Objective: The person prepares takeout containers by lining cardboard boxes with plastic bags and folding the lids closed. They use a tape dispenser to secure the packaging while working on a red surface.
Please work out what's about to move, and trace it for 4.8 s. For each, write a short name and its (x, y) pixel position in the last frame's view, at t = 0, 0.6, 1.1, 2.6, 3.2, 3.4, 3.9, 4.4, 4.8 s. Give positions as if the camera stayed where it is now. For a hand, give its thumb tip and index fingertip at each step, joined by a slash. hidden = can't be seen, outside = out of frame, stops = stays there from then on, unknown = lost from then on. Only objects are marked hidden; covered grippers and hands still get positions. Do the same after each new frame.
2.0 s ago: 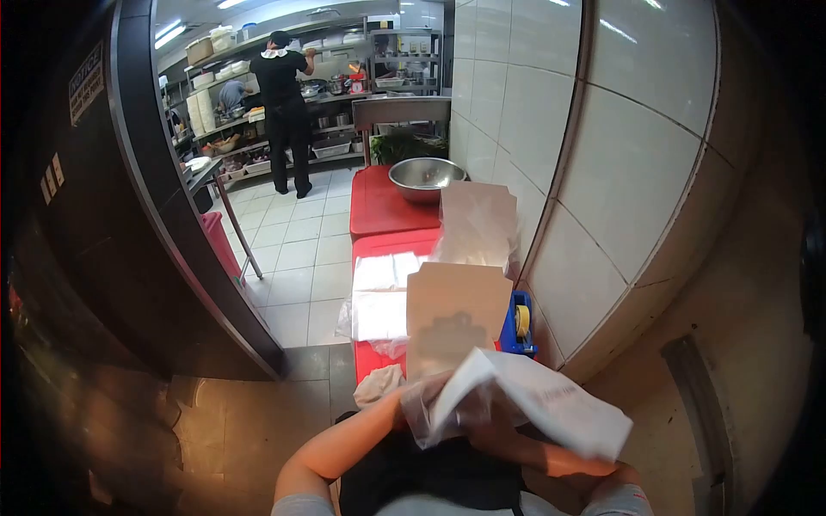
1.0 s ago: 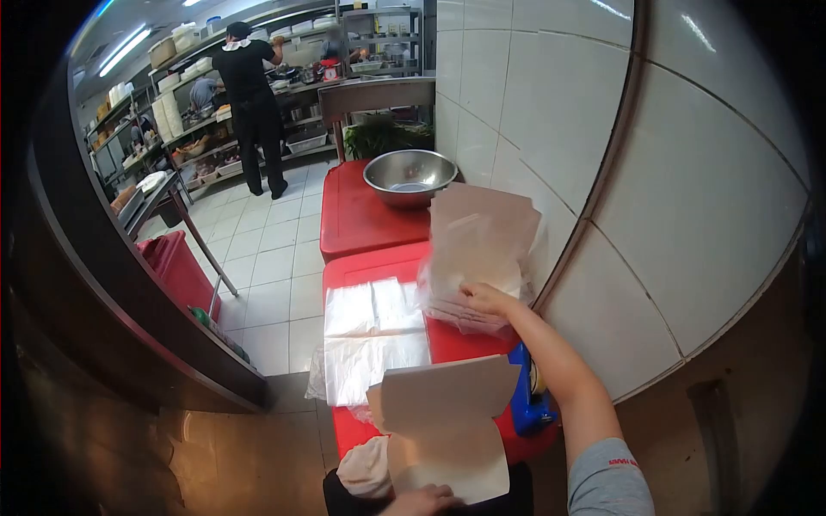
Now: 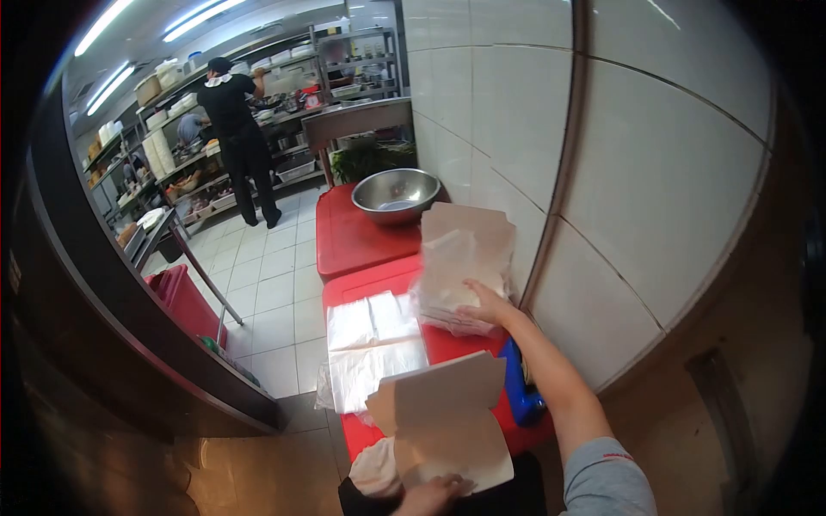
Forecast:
strip of clear tape: hidden hidden (541, 410) (472, 485) (454, 470) (457, 470) (451, 480) (442, 483) (428, 439)
left hand: (454, 500)/(469, 483) (450, 507)/(453, 486) outside/(443, 504) (451, 506)/(472, 478) (440, 499)/(444, 464) (442, 499)/(434, 474) (429, 488)/(449, 479) (438, 485)/(430, 482) (409, 479)/(376, 457)
right hand: (460, 310)/(463, 281) (540, 393)/(534, 393) (544, 412)/(542, 421) (483, 481)/(466, 471) (469, 468)/(463, 469) (470, 470)/(470, 468) (458, 487)/(463, 485) (449, 493)/(448, 488) (445, 431)/(446, 428)

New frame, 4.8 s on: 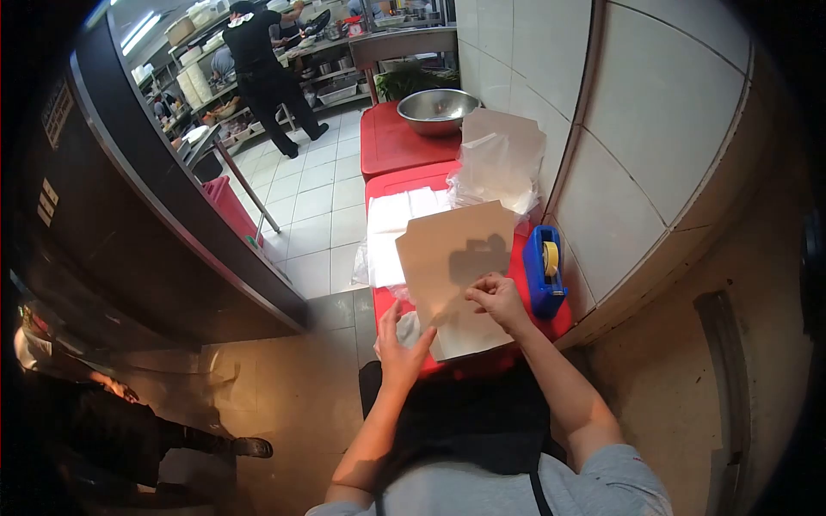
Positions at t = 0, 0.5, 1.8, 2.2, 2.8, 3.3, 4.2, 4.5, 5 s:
cardboard takeout box: (458, 277) (470, 285) (484, 272) stops
clear plastic liner: hidden hidden (407, 235) (392, 233) (373, 231) (344, 233) (329, 237) (319, 242) (318, 247)
left hand: (433, 332)/(407, 305) (448, 346)/(426, 321) (433, 259)/(424, 256) unknown
right hand: (470, 294)/(472, 293) (480, 338)/(480, 332) (386, 343)/(387, 341) unknown

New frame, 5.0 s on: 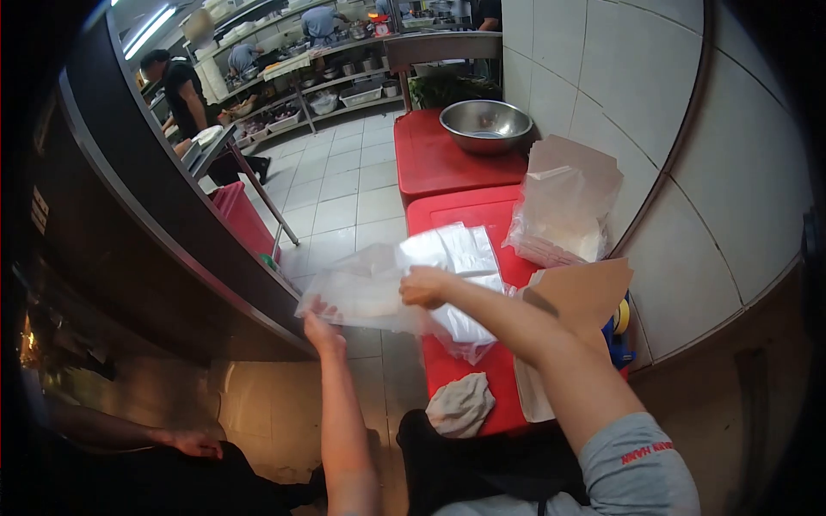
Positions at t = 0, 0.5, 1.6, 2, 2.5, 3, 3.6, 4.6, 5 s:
clear plastic liner: (359, 290) (320, 284) (577, 462) (573, 424) (566, 439) (553, 389) (548, 369) (536, 408) (558, 389)
pack of white plastic liners: (458, 281) (473, 270) (462, 290) stops
left hand: (304, 308)/(315, 294) (227, 333)/(241, 312) (530, 420)/(537, 402) (504, 447)/(511, 435) (492, 472)/(503, 459) (472, 418)/(482, 409) (528, 408)/(524, 395) (458, 484)/(478, 476) (510, 430)/(505, 419)
right hand: (421, 298)/(421, 300) (493, 264)/(484, 254) (620, 503)/(640, 476) (578, 484)/(623, 437) (640, 448)/(634, 449) (627, 364)/(608, 369) (603, 392)/(615, 370) (588, 478)/(588, 460) (578, 398)/(592, 381)

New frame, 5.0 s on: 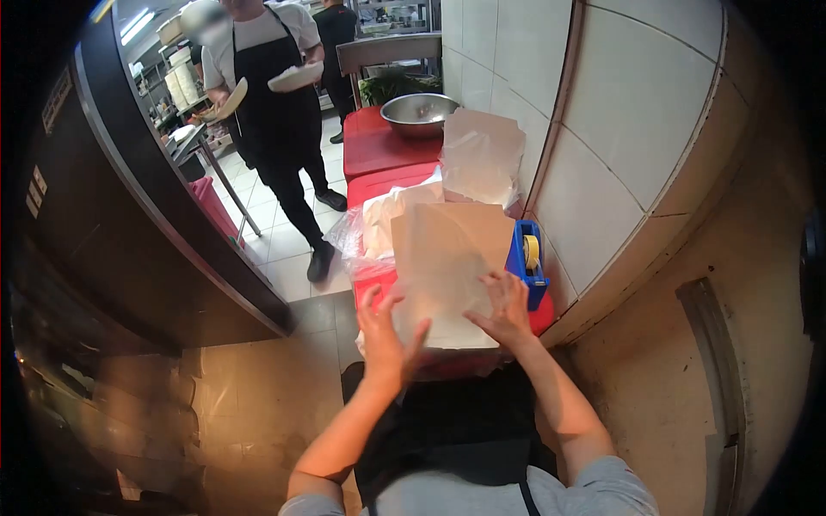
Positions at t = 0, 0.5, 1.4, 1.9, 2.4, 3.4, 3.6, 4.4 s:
cardboard takeout box: (450, 273) (450, 273) (449, 273) (447, 278) (448, 277) (469, 226) (472, 324) (489, 155)
clear plastic liner: (445, 284) (447, 289) (448, 285) (447, 291) (446, 297) (466, 253) (445, 358) (475, 157)
left hand: (402, 314)/(392, 298) (388, 297)/(389, 281) (451, 325)/(451, 291) (435, 332)/(431, 298) (425, 347)/(428, 340) (451, 367)/(470, 364) (449, 338)/(469, 339) (338, 297)/(357, 287)
right hand: (477, 303)/(487, 285) (532, 226)/(528, 229) (461, 307)/(459, 296) (465, 315)/(470, 290) (460, 343)/(460, 341) (470, 344)/(468, 336) (465, 361)/(460, 346) (475, 170)/(472, 165)

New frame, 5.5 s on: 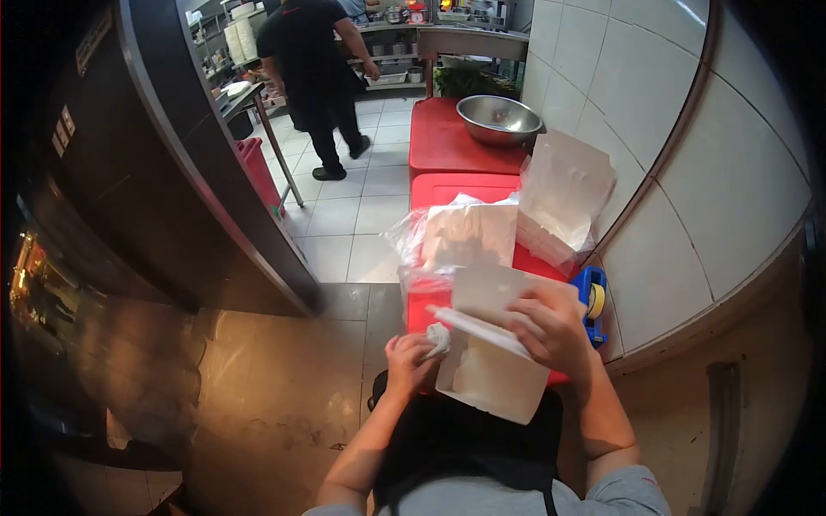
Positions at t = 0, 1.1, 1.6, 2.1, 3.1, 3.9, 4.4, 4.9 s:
cardboard takeout box: (497, 348) (543, 288) stops
clear plastic liner: hidden hidden hidden (466, 221) (474, 219) (487, 207) (568, 90) (602, 134)
crumpled white cloth: (435, 341) (437, 355) stops
pack of white plastic liners: (462, 237) (459, 236) (456, 239) (447, 262) (444, 247) (449, 269) (443, 262) (459, 246)
left hand: (440, 357)/(434, 349) (442, 284)/(442, 270) (476, 248)/(468, 247) (487, 204)/(485, 195) (445, 245)/(443, 237) (474, 213)/(482, 199) (413, 285)/(419, 278) (442, 200)/(447, 184)
right hand: (522, 319)/(522, 303) (442, 370)/(444, 363) (442, 377)/(443, 362) (481, 213)/(493, 193) (508, 165)/(508, 161) (512, 152)/(492, 144) (658, 62)/(652, 42) (740, 151)/(735, 134)

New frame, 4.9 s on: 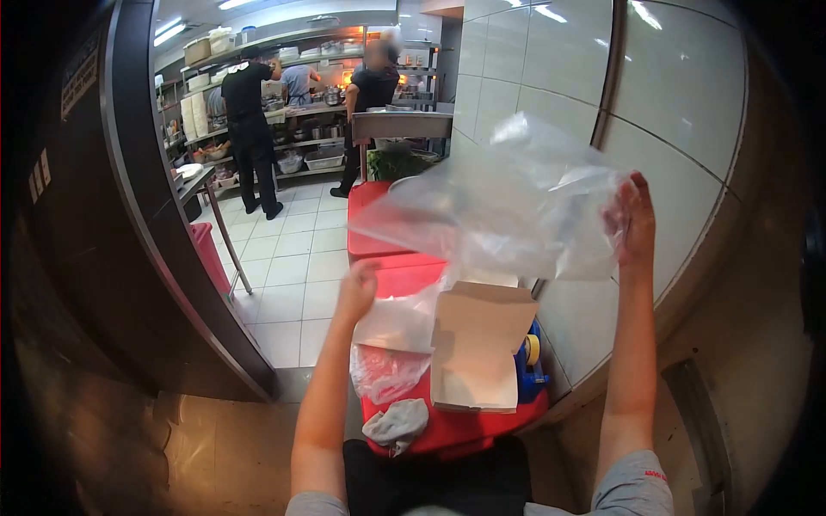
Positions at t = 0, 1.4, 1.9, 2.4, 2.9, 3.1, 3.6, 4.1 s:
clear plastic liner: (503, 206) (513, 309) (465, 359) (417, 393) (363, 407) (370, 404) (483, 396) (530, 455)
strip of clear tape: hidden hidden hidden hidden (539, 379) (539, 380) (546, 380) (524, 293)
left hand: (377, 283)/(381, 268) (435, 307)/(436, 271) (418, 396)/(414, 355) (354, 422)/(346, 381) (310, 419)/(303, 396) (314, 418)/(311, 398) (481, 484)/(519, 468) outside
right hand: (629, 183)/(626, 168) (612, 318)/(617, 280) (527, 388)/(533, 379) (537, 370)/(535, 374) (543, 382)/(543, 387) (542, 383)/(541, 393) (542, 390)/(549, 392) (531, 327)/(529, 300)

